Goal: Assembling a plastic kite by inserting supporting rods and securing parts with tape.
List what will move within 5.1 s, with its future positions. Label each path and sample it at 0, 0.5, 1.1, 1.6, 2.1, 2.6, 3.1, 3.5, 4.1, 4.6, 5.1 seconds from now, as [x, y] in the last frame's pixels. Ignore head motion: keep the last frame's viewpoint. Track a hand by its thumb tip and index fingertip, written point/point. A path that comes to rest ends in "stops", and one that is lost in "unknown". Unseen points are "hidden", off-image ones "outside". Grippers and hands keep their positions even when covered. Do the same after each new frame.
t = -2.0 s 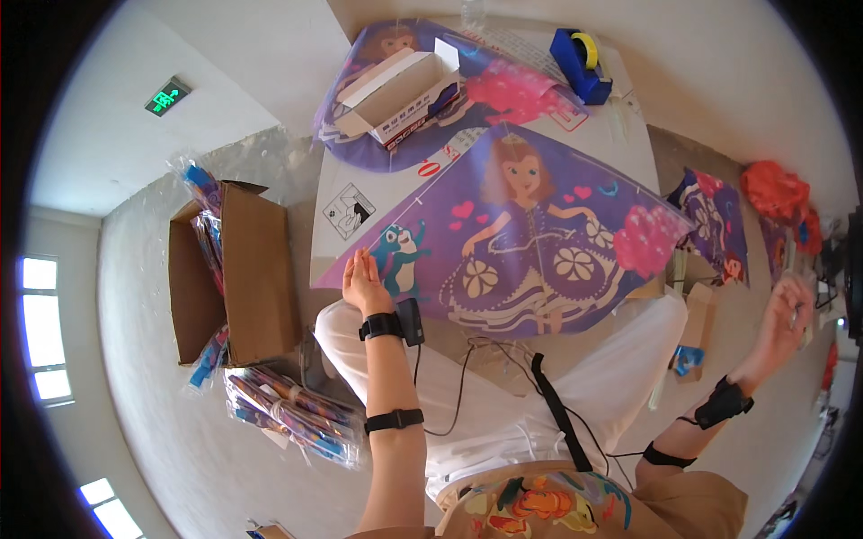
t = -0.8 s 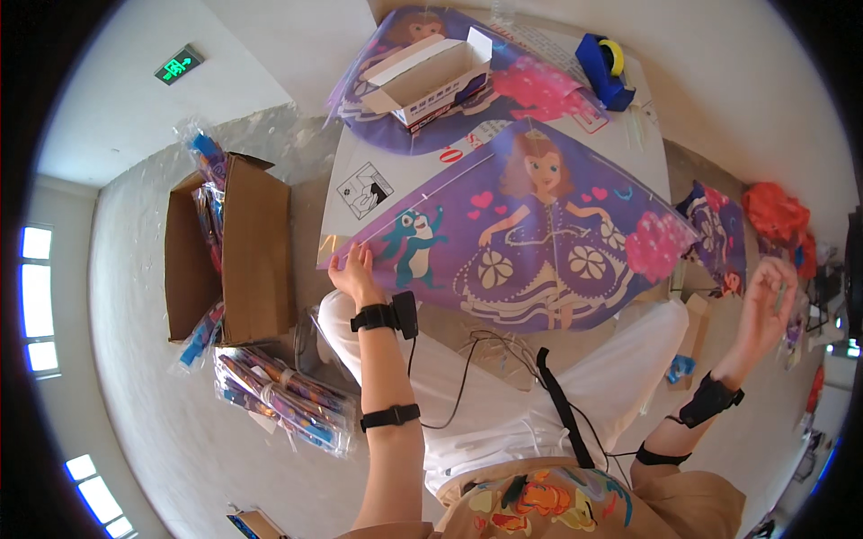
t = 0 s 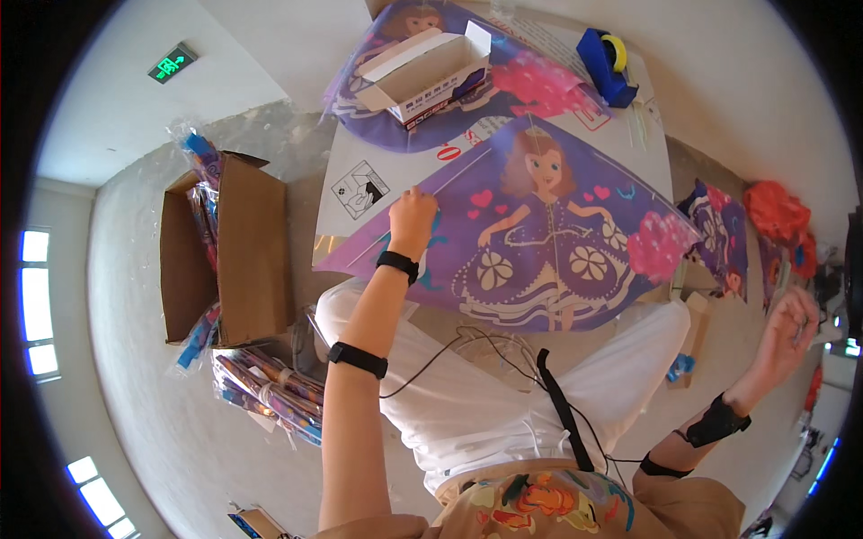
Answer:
thin white kite rod: [423, 197] [420, 185] [406, 194] [400, 198] stops
left hand: [420, 212]/[423, 206] [424, 203]/[422, 200] [403, 203]/[404, 205] [405, 208]/[404, 205] [399, 210]/[399, 206] stops

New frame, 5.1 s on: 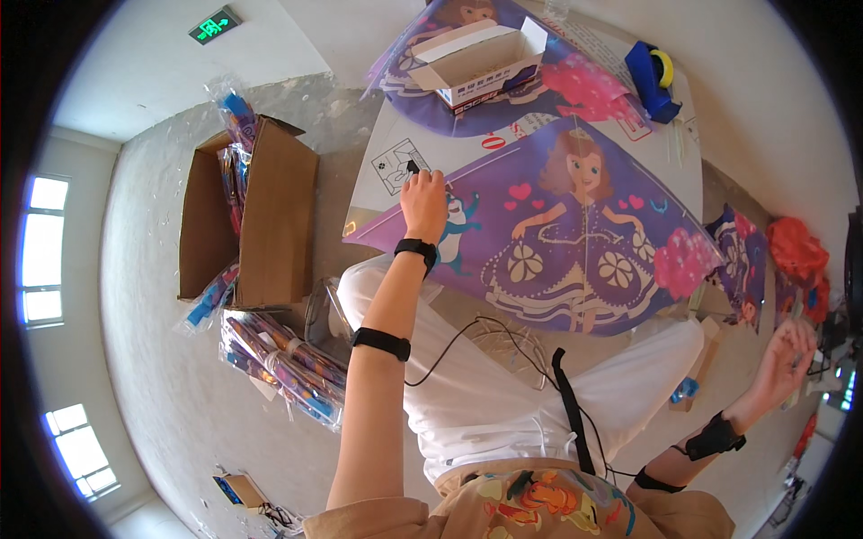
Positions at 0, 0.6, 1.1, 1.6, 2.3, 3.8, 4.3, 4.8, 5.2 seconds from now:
piece of clear tape: [794, 362] [794, 364] [796, 367] [795, 368] [627, 340] [575, 390] [719, 397] [811, 380] [808, 379]
right hand: [811, 350]/[810, 351] [811, 349]/[809, 352] [813, 353]/[811, 356] [813, 354]/[810, 355] [681, 302]/[659, 338] [677, 429]/[621, 379] [770, 385]/[733, 357] [814, 396]/[809, 367] [809, 388]/[805, 361]

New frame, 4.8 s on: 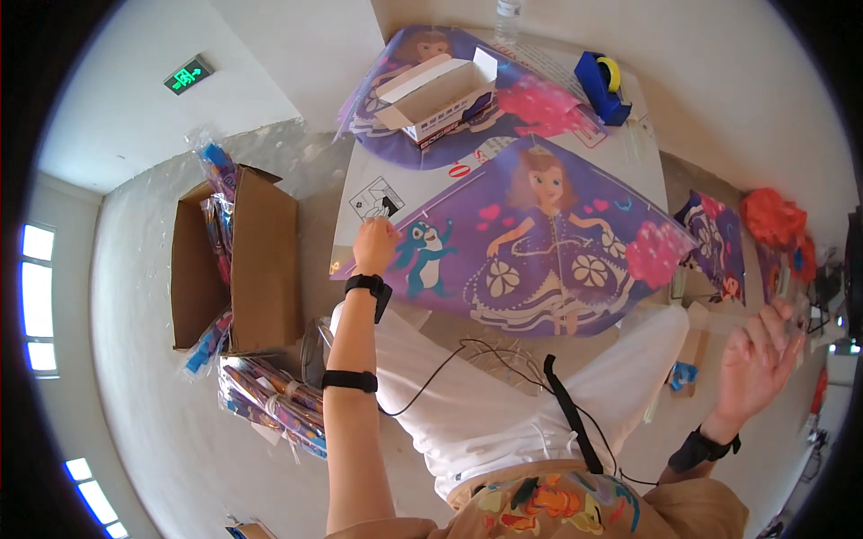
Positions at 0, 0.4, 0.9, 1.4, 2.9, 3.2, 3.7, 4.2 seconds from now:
thin white kite rod: [413, 214] [413, 213] [382, 188] [414, 239] [413, 225] [410, 225] [411, 222] [408, 217]
left hand: [395, 234]/[389, 233] [396, 232]/[391, 232] [421, 230]/[425, 226] [432, 227]/[433, 227] [400, 236]/[400, 234] [396, 235]/[395, 235] [404, 232]/[402, 231] [402, 226]/[398, 226]
right hand: [801, 337]/[788, 312] [796, 333]/[785, 310] [794, 325]/[783, 305] [796, 329]/[787, 307] [780, 325]/[772, 309] [782, 327]/[773, 313] [794, 338]/[785, 327] [792, 339]/[786, 326]

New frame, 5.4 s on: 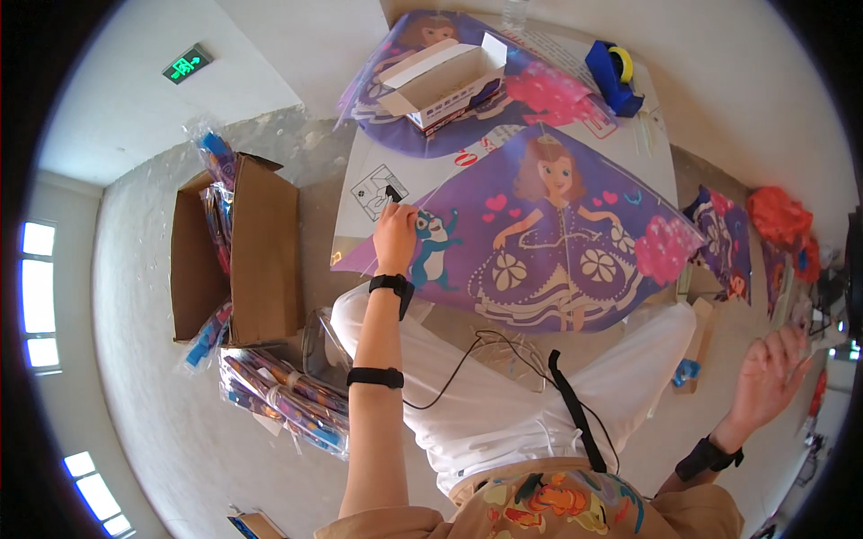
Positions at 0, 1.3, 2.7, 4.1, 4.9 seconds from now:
right hand: [808, 357]/[803, 343] [801, 353]/[798, 335] [798, 350]/[793, 336] [825, 390]/[825, 369] [790, 449]/[790, 436]

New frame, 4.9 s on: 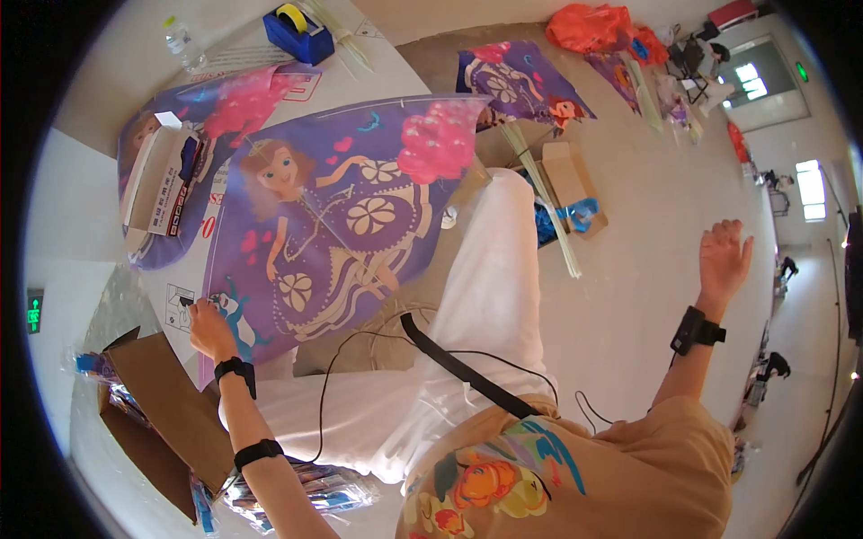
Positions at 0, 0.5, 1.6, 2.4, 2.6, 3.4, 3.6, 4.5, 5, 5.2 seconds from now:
thin white kite rod: [209, 280] [206, 279] [190, 319] [193, 313] [193, 312] [192, 311] [192, 312] [193, 306] stops
right hand: [748, 233]/[737, 220] [526, 207]/[515, 210] [217, 296]/[201, 292] [221, 289]/[213, 288] [219, 287]/[210, 283] [217, 275]/[213, 275] stops

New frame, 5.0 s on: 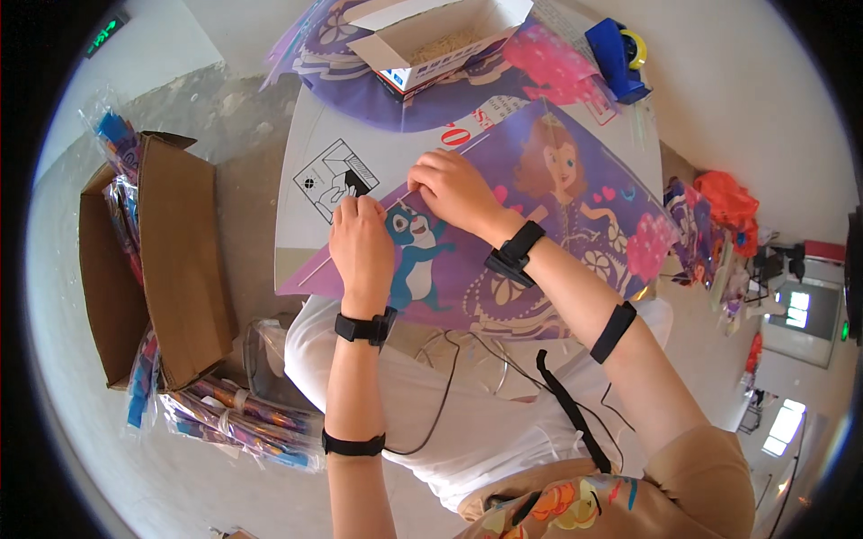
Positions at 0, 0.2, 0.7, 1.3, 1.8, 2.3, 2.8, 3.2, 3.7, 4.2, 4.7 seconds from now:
thin white kite rod: [396, 201] [396, 202] [397, 202] [397, 202] [396, 205] [393, 207] [395, 206] [391, 204] [396, 173] stops
right hand: [423, 183]/[420, 185] [423, 184]/[420, 187] [425, 185]/[420, 186] [427, 187]/[421, 188] [415, 205]/[408, 196] [413, 204]/[409, 197] [414, 205]/[405, 189] [424, 207]/[410, 180] [698, 311]/[712, 286] [624, 393]/[617, 390] [593, 381]/[576, 377]

